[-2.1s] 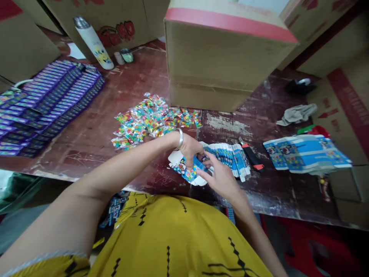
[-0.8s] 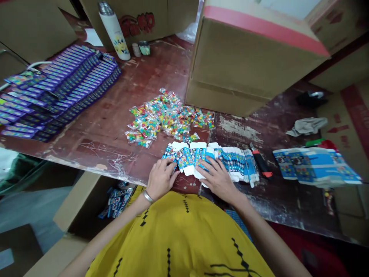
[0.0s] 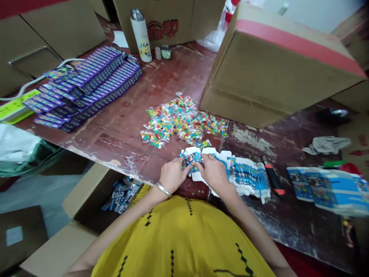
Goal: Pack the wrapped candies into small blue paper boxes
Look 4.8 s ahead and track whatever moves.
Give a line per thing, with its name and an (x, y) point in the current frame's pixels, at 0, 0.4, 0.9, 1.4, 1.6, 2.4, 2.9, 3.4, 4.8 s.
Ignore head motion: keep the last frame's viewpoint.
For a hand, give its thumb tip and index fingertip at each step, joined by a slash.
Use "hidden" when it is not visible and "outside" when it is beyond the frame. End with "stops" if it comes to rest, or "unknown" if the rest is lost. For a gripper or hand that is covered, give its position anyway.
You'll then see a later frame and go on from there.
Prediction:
small blue paper box: (190, 159) (196, 162) (199, 160) (197, 173) (195, 175) (192, 160) (191, 161) (188, 162) (178, 162)
left hand: (191, 166)/(185, 165) (192, 160)/(188, 159) (197, 160)/(189, 163) (198, 188)/(199, 169) (199, 183)/(204, 170) (189, 162)/(187, 148) (188, 160)/(184, 150) (187, 160)/(186, 151) (176, 159)/(177, 150)
right hand: (197, 162)/(200, 159) (202, 161)/(204, 165) (207, 158)/(208, 152) (200, 178)/(200, 175) (199, 187)/(201, 189) (196, 154)/(196, 147) (196, 153)/(199, 145) (193, 152)/(188, 152) (181, 157)/(178, 154)

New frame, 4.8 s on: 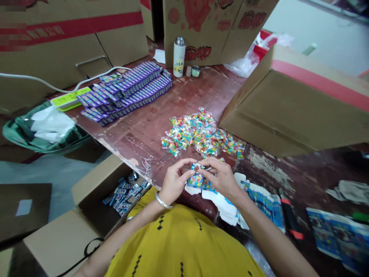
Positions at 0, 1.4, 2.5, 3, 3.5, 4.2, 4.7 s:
small blue paper box: (197, 175) (175, 160) (183, 162) (178, 171) hidden hidden hidden
small blue paper box: hidden hidden hidden hidden (193, 177) (203, 175) (199, 177)
left hand: (196, 172)/(197, 163) (175, 166)/(174, 153) (181, 171)/(175, 153) (181, 172)/(179, 158) (122, 181)/(126, 164) (202, 184)/(198, 172) (198, 182)/(206, 170)
right hand: (201, 171)/(198, 167) (181, 151)/(174, 148) (181, 153)/(187, 156) (180, 164)/(179, 164) (196, 180)/(190, 171) (211, 166)/(214, 167) (210, 169)/(206, 158)

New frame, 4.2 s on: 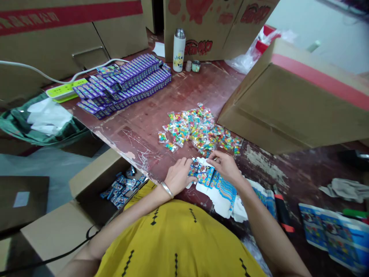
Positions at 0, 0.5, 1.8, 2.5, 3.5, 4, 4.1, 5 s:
small blue paper box: (199, 168) (194, 170) (189, 169) (185, 169) (180, 172) (132, 151) (141, 152) (175, 150)
left hand: (198, 177)/(194, 166) (192, 174)/(201, 163) (187, 168)/(188, 159) (185, 167)/(181, 155) (180, 168)/(180, 160) (138, 157)/(133, 146) (144, 158)/(143, 150) (177, 161)/(167, 140)
right hand: (207, 160)/(210, 161) (205, 162)/(201, 151) (194, 160)/(195, 161) (187, 158)/(191, 157) (185, 166)/(183, 165) (167, 148)/(165, 143) (169, 149)/(169, 147) (183, 155)/(183, 142)

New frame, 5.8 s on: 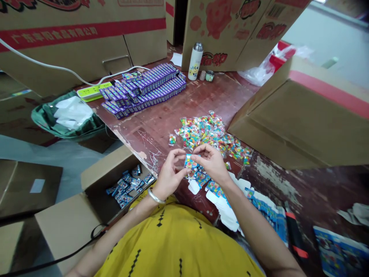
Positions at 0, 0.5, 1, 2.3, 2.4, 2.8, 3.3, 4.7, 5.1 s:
small blue paper box: (191, 164) (191, 168) (141, 170) hidden hidden hidden hidden hidden hidden
small blue paper box: hidden hidden (202, 176) (204, 176) (205, 174) (200, 171) (197, 167) (191, 163) (196, 168)
left hand: (192, 169)/(185, 154) (190, 171)/(190, 154) (149, 172)/(153, 162) (205, 173)/(202, 175) (205, 174)/(205, 175) (202, 181)/(208, 168) (201, 170)/(200, 165) (192, 168)/(189, 161) (192, 175)/(191, 156)
right hand: (193, 157)/(196, 156) (192, 157)/(194, 161) (210, 168)/(213, 165) (217, 163)/(217, 162) (217, 162)/(216, 162) (206, 179)/(203, 164) (204, 169)/(206, 163) (197, 167)/(200, 155) (199, 166)/(199, 155)

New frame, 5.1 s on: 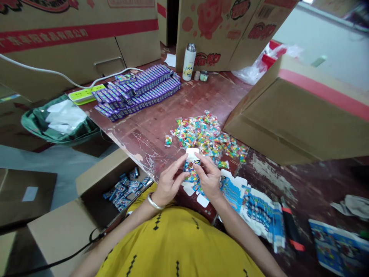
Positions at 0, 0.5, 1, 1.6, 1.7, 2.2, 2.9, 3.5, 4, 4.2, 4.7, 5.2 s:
small blue paper box: (192, 168) (190, 172) (189, 173) (159, 163) (148, 157) (165, 157) (182, 153) (190, 166) (189, 166) (187, 167) (184, 171) hidden
left hand: (188, 175)/(187, 156) (189, 173)/(183, 161) (186, 174)/(183, 157) (154, 162)/(146, 159) (142, 158)/(133, 154) (165, 166)/(165, 157) (183, 164)/(171, 143) (190, 170)/(181, 156) (188, 172)/(185, 153) (187, 172)/(185, 153) (185, 173)/(184, 159) (172, 175)/(170, 167)
right hand: (195, 166)/(195, 155) (195, 162)/(194, 157) (189, 159)/(191, 162) (170, 144)/(170, 139) (166, 146)/(167, 138) (178, 139)/(176, 137) (188, 161)/(190, 145) (192, 159)/(195, 156) (190, 156)/(193, 158) (188, 156)/(192, 161) (187, 162)/(188, 165) (203, 174)/(209, 168)

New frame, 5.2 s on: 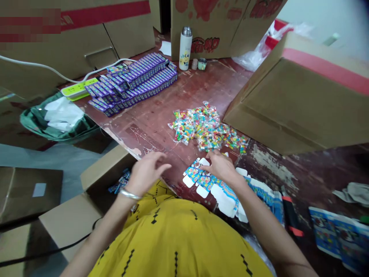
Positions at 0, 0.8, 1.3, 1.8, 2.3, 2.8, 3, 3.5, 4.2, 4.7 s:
small blue paper box: (194, 172) (201, 164) (203, 168) (199, 164) (194, 157) (196, 165) (196, 168) (194, 169) (190, 165) (191, 154)
clear packet of colorful candies: (224, 157) (224, 157) (224, 157) (224, 157) (224, 157) (224, 157) (223, 156) (223, 156) (221, 155) (220, 145)
left hand: (170, 168)/(167, 161) (195, 167)/(189, 168) (204, 175)/(210, 164) (201, 171)/(204, 168) (193, 163)/(184, 146) (194, 166)/(193, 154) (193, 166)/(189, 153) (192, 168)/(193, 151) (188, 165)/(183, 160) (188, 163)/(188, 156)
right hand: (202, 167)/(208, 160) (211, 158)/(210, 159) (215, 165)/(211, 150) (208, 171)/(206, 163) (201, 158)/(202, 150) (202, 157)/(203, 157) (198, 157)/(202, 158) (198, 157)/(199, 160) (224, 154)/(225, 150) (228, 146)/(223, 145)

